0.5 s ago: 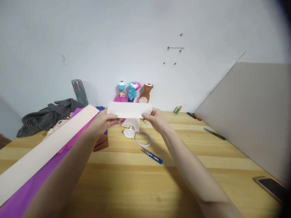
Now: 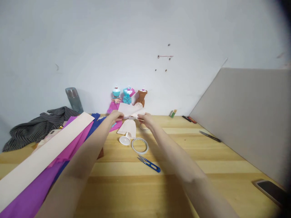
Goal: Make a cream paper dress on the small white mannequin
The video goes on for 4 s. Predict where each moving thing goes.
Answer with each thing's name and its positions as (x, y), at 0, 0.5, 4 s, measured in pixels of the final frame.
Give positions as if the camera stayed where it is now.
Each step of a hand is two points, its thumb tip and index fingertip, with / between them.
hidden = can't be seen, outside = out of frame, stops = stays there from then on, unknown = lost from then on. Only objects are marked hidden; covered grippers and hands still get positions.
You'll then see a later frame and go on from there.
cream paper strip: (130, 111) hidden (126, 139)
small white mannequin with cream skirt: (129, 125) hidden (124, 163)

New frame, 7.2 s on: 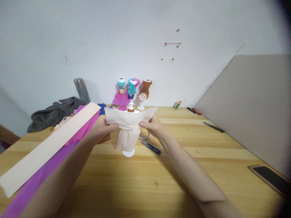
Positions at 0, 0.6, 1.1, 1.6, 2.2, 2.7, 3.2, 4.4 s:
cream paper strip: (130, 119) (130, 120) (131, 122) (131, 122) (130, 122) (130, 122) (132, 124) (130, 131)
small white mannequin with cream skirt: (129, 134) (129, 135) (130, 136) (131, 135) (130, 135) (129, 135) (130, 136) (128, 143)
left hand: (121, 125)/(121, 120) (123, 125)/(124, 119) (124, 124)/(125, 120) (126, 125)/(128, 120) (126, 128)/(129, 122) (127, 126)/(129, 121) (128, 127)/(123, 112) (125, 133)/(130, 132)
right hand: (139, 125)/(136, 117) (138, 123)/(135, 119) (140, 125)/(138, 122) (138, 125)/(136, 121) (137, 126)/(133, 120) (134, 125)/(132, 121) (132, 127)/(131, 121) (129, 131)/(131, 128)

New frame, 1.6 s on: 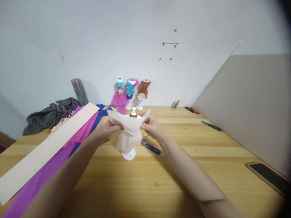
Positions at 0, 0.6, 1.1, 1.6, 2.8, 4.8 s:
cream paper strip: (130, 123) (130, 123) (129, 123) (131, 125) (130, 133) (118, 166)
small white mannequin with cream skirt: (130, 136) (130, 136) (129, 136) (129, 137) (127, 144) (118, 163)
left hand: (126, 126)/(127, 120) (126, 129)/(129, 123) (127, 127)/(128, 122) (127, 128)/(122, 113) (124, 134)/(130, 133) (112, 160)/(117, 155)
right hand: (138, 126)/(135, 122) (137, 127)/(133, 121) (134, 126)/(132, 122) (131, 128)/(131, 122) (129, 132)/(130, 129) (146, 162)/(135, 153)

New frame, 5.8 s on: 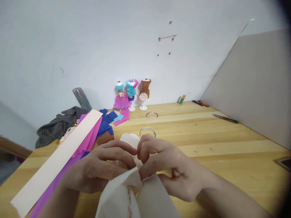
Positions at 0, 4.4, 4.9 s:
cream paper strip: (134, 195) (132, 148) (132, 142)
small white mannequin with cream skirt: (126, 187) (129, 156) (134, 156)
right hand: (149, 173)/(143, 187) (137, 149)/(137, 150) (134, 146)/(139, 138)

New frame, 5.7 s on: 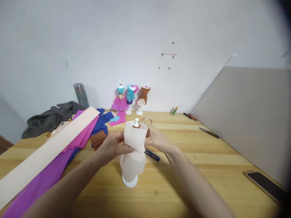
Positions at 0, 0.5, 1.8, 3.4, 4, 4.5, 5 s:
cream paper strip: (135, 137) (132, 132) (135, 129) (104, 131) (87, 122) (117, 122) (124, 117)
small white mannequin with cream skirt: (133, 155) (130, 149) (128, 148) hidden hidden (121, 150) (121, 150)
left hand: (135, 150)/(136, 143) (132, 141)/(133, 134) (126, 142)/(128, 118) unknown
right hand: (136, 144)/(132, 132) (138, 139)/(129, 131) (142, 140)/(138, 132) (106, 149)/(99, 154) (101, 130)/(98, 132) (107, 114)/(105, 115) (121, 109)/(122, 106)

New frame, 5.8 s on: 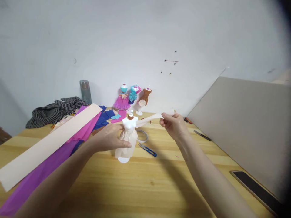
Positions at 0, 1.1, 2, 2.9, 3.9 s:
cream paper strip: (152, 118) (166, 128) (145, 169) (147, 170) (140, 129)
left hand: (128, 141)/(128, 132) (127, 140)/(129, 130) (132, 181)/(131, 178) (129, 173)/(123, 178) (118, 129)/(120, 130)
right hand: (161, 114)/(163, 118) (169, 128)/(169, 130) (162, 171)/(162, 177) (159, 172)/(162, 179) (162, 130)/(159, 138)

